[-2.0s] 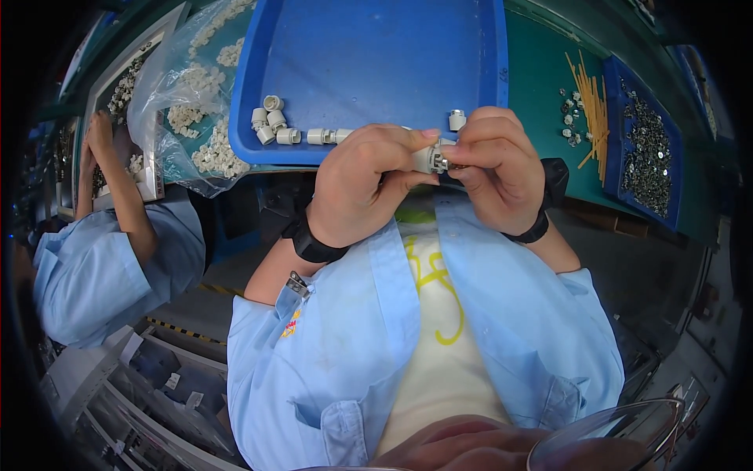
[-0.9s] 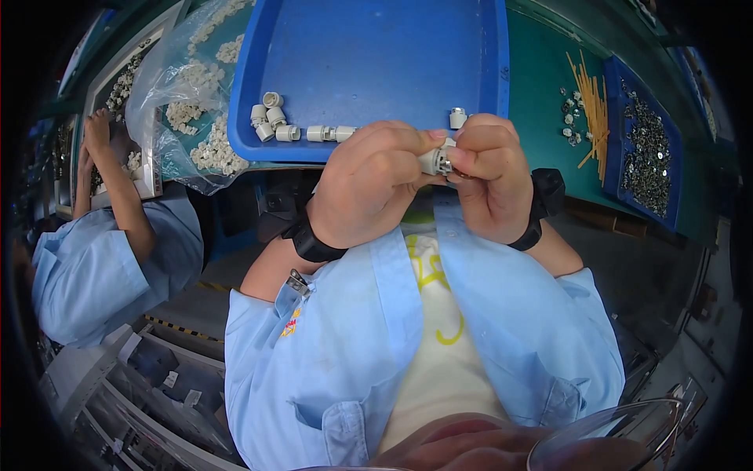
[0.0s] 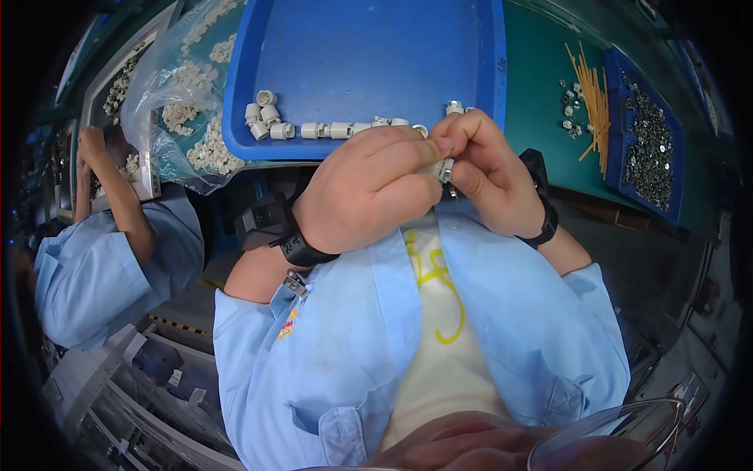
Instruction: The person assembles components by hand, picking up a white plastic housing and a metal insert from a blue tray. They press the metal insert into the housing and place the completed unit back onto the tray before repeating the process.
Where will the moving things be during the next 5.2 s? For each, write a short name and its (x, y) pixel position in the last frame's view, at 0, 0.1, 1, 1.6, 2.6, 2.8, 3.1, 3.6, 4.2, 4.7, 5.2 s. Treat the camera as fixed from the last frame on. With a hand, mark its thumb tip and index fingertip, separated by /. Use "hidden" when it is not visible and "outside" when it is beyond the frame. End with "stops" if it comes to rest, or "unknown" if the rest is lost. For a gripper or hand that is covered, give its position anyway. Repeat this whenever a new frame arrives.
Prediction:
white plastic housing: (438, 170) (438, 165) (448, 162) (464, 170) (452, 164) (461, 165) (457, 168) (456, 168) (457, 164) (537, 167) (541, 186)
metal insert: (448, 172) (447, 167) (458, 171) (479, 183) (461, 184) (472, 181) (467, 183) (471, 183) (454, 183) (527, 161) (534, 171)
left hand: (420, 189)/(417, 185) (420, 188)/(418, 182) (447, 184)/(453, 145) (447, 194)/(454, 138) (443, 184)/(447, 120) (449, 204)/(455, 124) (465, 230)/(470, 117) (461, 199)/(462, 120) (447, 177)/(454, 120) (410, 145)/(422, 128) (417, 154)/(425, 140)
right hand: (459, 177)/(447, 147) (459, 173)/(444, 144) (465, 194)/(425, 135) (477, 194)/(436, 164) (454, 211)/(433, 138) (468, 217)/(434, 158) (462, 214)/(433, 158) (500, 206)/(425, 153) (483, 186)/(439, 141) (532, 171)/(542, 157) (534, 188)/(544, 176)

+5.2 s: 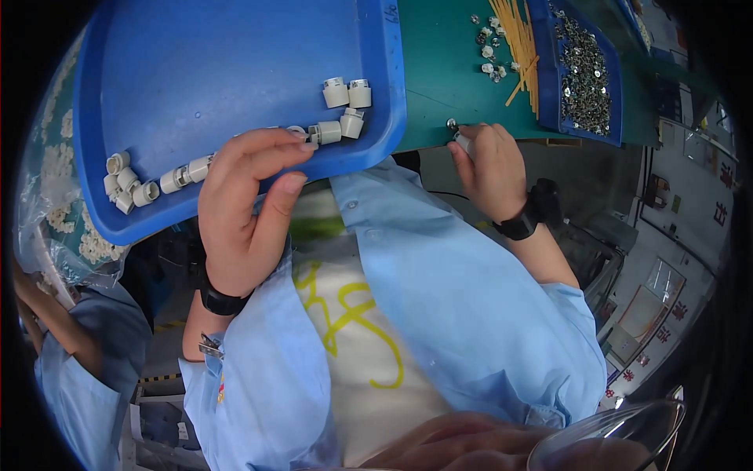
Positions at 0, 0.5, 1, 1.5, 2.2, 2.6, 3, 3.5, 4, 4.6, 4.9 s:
white plastic housing: (465, 144) (464, 144) (464, 144) (464, 144) (461, 140) (459, 137) (498, 192) (550, 270) hidden hidden hidden
metal insert: (453, 128) (457, 126) (458, 129) (464, 134) (462, 129) (460, 134) (448, 152) (431, 148) outside hidden hidden
left hand: (295, 172)/(300, 150) (299, 183)/(311, 168) (311, 190)/(317, 168) (310, 197)/(320, 177) (320, 198)/(327, 179) (312, 197)/(322, 177) (313, 185)/(320, 170) (314, 179)/(321, 166) (277, 144)/(280, 130) (284, 141)/(281, 126) (287, 143)/(285, 127)
right hand: (456, 147)/(466, 132) (461, 153)/(469, 147) (465, 148)/(470, 140) (473, 152)/(482, 138) (473, 151)/(476, 141) (472, 152)/(474, 136) (463, 184)/(457, 135) (441, 190)/(441, 135) outside unknown

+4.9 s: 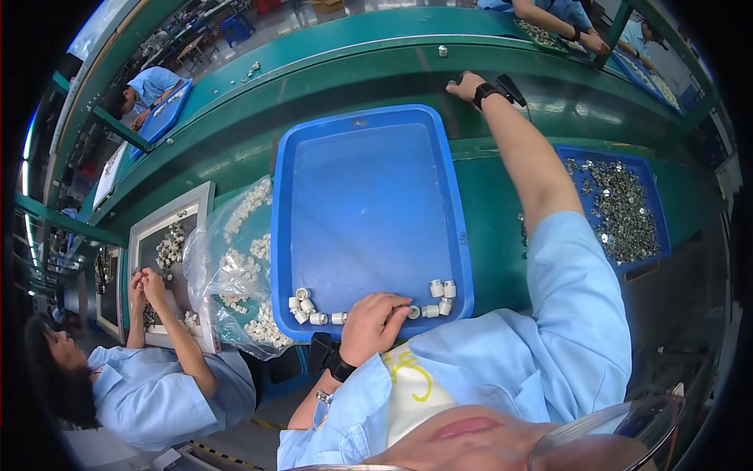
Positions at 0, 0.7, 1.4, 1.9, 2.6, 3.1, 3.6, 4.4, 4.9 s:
metal insert: hidden hidden hidden hidden (535, 200) (439, 299) (420, 317) (415, 316) (414, 315)
thin wooden stick: hidden (515, 191) (501, 198) stops
left hand: (406, 311)/(405, 303) (408, 302)/(403, 290) (399, 304)/(395, 292) (398, 300)/(394, 288) (397, 303)/(395, 290) (429, 319)/(434, 304) (412, 323)/(417, 304) (403, 323)/(411, 301) (410, 321)/(409, 304)
right hand: (448, 84)/(462, 80) (521, 217)/(528, 203) (511, 210)/(512, 200) (532, 190)/(529, 179) (545, 202)/(533, 195) (445, 310)/(435, 290) (425, 327)/(425, 321) (428, 316)/(430, 307) (431, 317)/(430, 311)

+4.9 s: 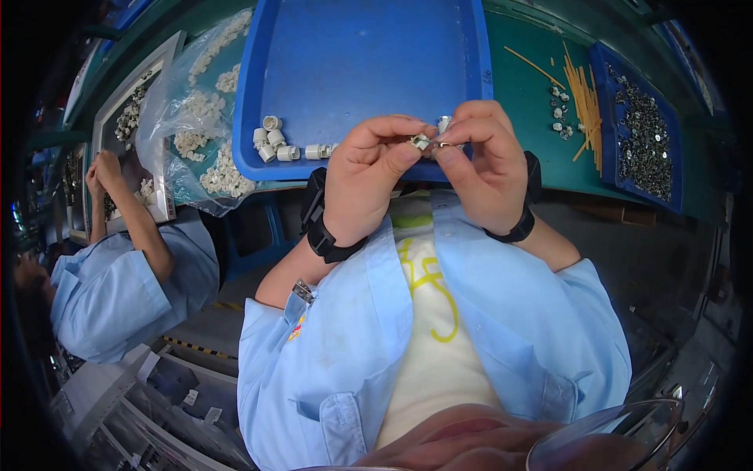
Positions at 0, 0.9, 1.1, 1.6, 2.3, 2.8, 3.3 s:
metal insert: (424, 142) (424, 136) (419, 135) (424, 140) (482, 102) (479, 114) (478, 113)
left hand: (418, 149)/(419, 126) (420, 155)/(409, 139) (411, 149)/(399, 127) (415, 152)/(408, 126) (411, 135)/(405, 118) (438, 133)/(434, 120) (441, 123)/(445, 110)
right hand: (445, 151)/(448, 139) (436, 149)/(426, 126) (438, 145)/(428, 127) (436, 147)/(425, 126) (490, 110)/(481, 87) (485, 120)/(478, 100) (486, 119)/(478, 101)

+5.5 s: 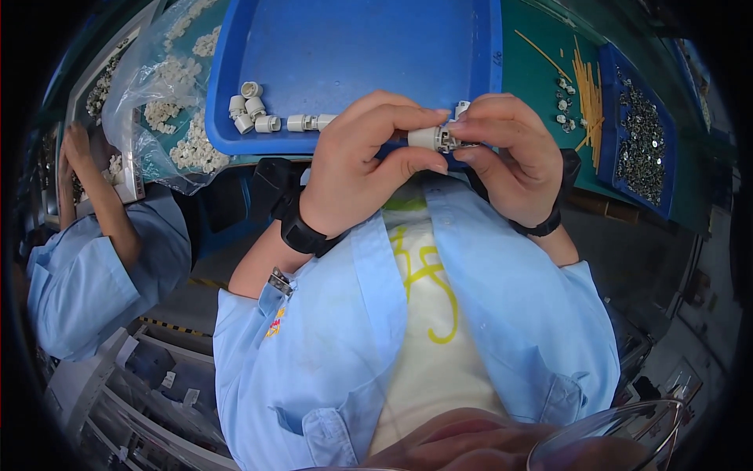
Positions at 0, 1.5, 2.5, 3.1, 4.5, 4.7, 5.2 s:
white plastic housing: (424, 139) (423, 156) (422, 154) (429, 164) (439, 143) (455, 140) (460, 148)
metal insert: (446, 139) (445, 156) (442, 154) (444, 167) (457, 149) (470, 145) (471, 166)
left hand: (438, 165)/(439, 119) (439, 187)/(439, 138) (445, 180)/(438, 141) (440, 185)/(434, 154) (434, 173)/(415, 130) (439, 181)/(421, 121) (444, 166)/(431, 109)
right hand: (459, 154)/(456, 131) (449, 171)/(460, 156) (448, 168)/(459, 157) (460, 163)/(448, 143) (462, 166)/(414, 123) (471, 174)/(434, 120) (476, 197)/(452, 118)

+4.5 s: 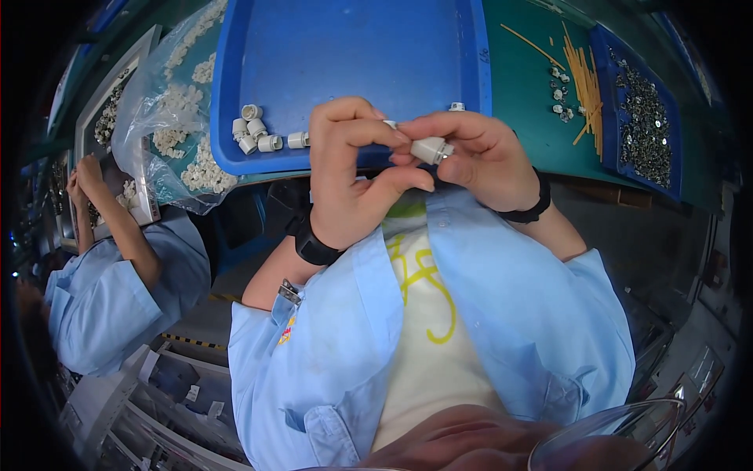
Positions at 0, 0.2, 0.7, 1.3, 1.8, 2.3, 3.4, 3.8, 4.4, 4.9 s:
white plastic housing: (427, 150) (442, 144) (447, 152) (448, 142) (543, 155) (548, 178) (549, 171) (557, 169) (554, 177) (554, 178)
metal insert: (446, 153) (457, 148) (460, 168) (449, 159) (533, 151) (543, 172) (546, 163) (551, 163) stops
left hand: (429, 178)/(404, 138) (434, 185)/(408, 130) (438, 170)/(417, 116) (434, 165)/(420, 120) (412, 149)/(411, 137) (419, 165)/(417, 154) (418, 178)/(419, 162) (416, 182)/(418, 166) stops
right hand: (450, 169)/(404, 131) (460, 176)/(421, 127) (468, 199)/(438, 123) (458, 187)/(452, 131) (539, 160)/(538, 143) (544, 184)/(552, 172) (551, 182)/(550, 169) (552, 176)/(553, 162) (551, 184)/(555, 170) (553, 184)/(553, 169)

